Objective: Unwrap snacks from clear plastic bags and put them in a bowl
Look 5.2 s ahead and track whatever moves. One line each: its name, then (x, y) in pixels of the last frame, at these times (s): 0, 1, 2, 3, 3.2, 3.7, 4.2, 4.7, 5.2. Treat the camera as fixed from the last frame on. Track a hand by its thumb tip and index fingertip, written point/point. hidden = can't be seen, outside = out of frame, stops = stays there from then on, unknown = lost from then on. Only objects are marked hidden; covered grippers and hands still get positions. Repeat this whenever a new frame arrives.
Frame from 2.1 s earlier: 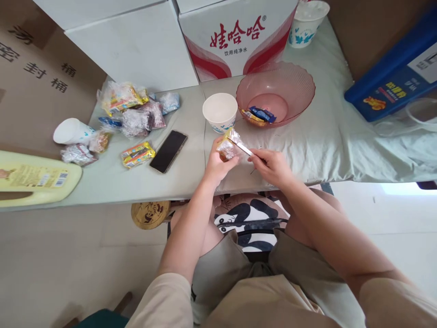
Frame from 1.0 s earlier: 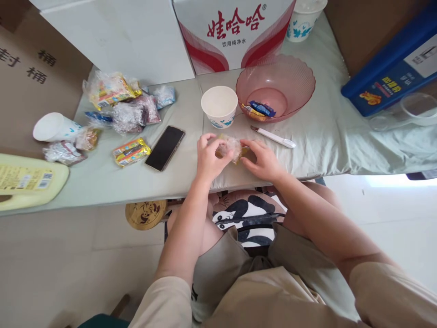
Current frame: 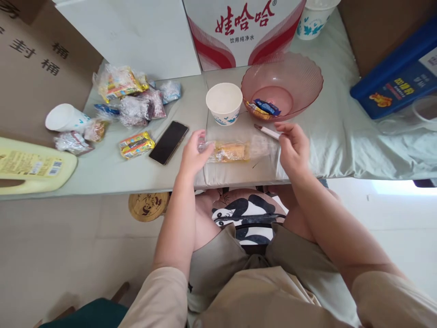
clear plastic wrap: (236, 149) (230, 175) (236, 159) (232, 155) (226, 160) (227, 155) (228, 153) (222, 150) (227, 159)
yellow snack packet: (230, 152) (231, 164) (234, 151) (236, 153) (233, 154) (270, 140) (285, 100) stops
left hand: (209, 147)/(207, 135) (219, 174)/(220, 159) (230, 162)/(225, 146) (214, 139)/(212, 146) (203, 139)/(201, 145) (196, 139)/(194, 144) (197, 137)/(195, 142) (210, 140)/(199, 132) (189, 138)/(185, 132)
right hand: (277, 138)/(272, 131) (250, 170)/(238, 161) (259, 155)/(250, 149) (245, 168)/(230, 154) (242, 170)/(229, 153) (266, 147)/(268, 130) (285, 97)/(296, 97) (247, 162)/(239, 153) (259, 180)/(265, 186)

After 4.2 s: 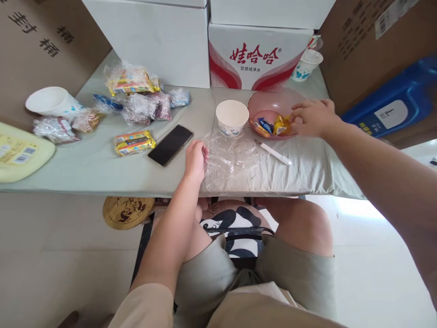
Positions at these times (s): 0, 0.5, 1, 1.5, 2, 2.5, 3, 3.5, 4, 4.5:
clear plastic wrap: (232, 162) (226, 159) (231, 168) (231, 169) (235, 170) (257, 177) (250, 175) (258, 176) (251, 171) (249, 169)
left hand: (204, 144)/(203, 148) (215, 149)/(205, 140) (197, 144)/(193, 138) (181, 145)/(178, 143) (221, 160)/(212, 161) (229, 178)/(216, 178) (224, 176)/(205, 175) (252, 207)/(241, 175) (212, 160)/(210, 160) (212, 154)/(207, 157)
right hand: (283, 123)/(290, 123) (248, 172)/(241, 163) (259, 190)/(263, 197) (258, 188)/(263, 195) (248, 201)/(245, 179) (275, 173)/(271, 174) (274, 168)/(270, 167) (286, 162)/(282, 159) (286, 161)/(282, 159) (280, 164)/(278, 163)

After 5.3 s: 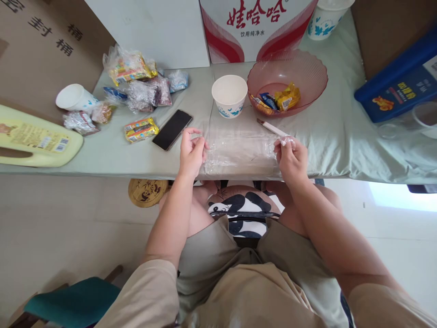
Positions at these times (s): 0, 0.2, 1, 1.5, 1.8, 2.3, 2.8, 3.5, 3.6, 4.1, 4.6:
clear plastic wrap: (240, 153) (241, 156) (243, 155) (247, 156) (244, 157) (235, 190) (246, 147) (244, 149) (246, 152) stops
left hand: (206, 136)/(200, 134) (210, 149)/(207, 143) (212, 151)/(208, 149) (216, 154)/(212, 138) (221, 152)/(222, 139) (236, 162)/(234, 149) (220, 128)/(230, 133) (235, 145)/(236, 137) (239, 153)/(238, 140) (235, 147)/(234, 134) (233, 145)/(233, 140)

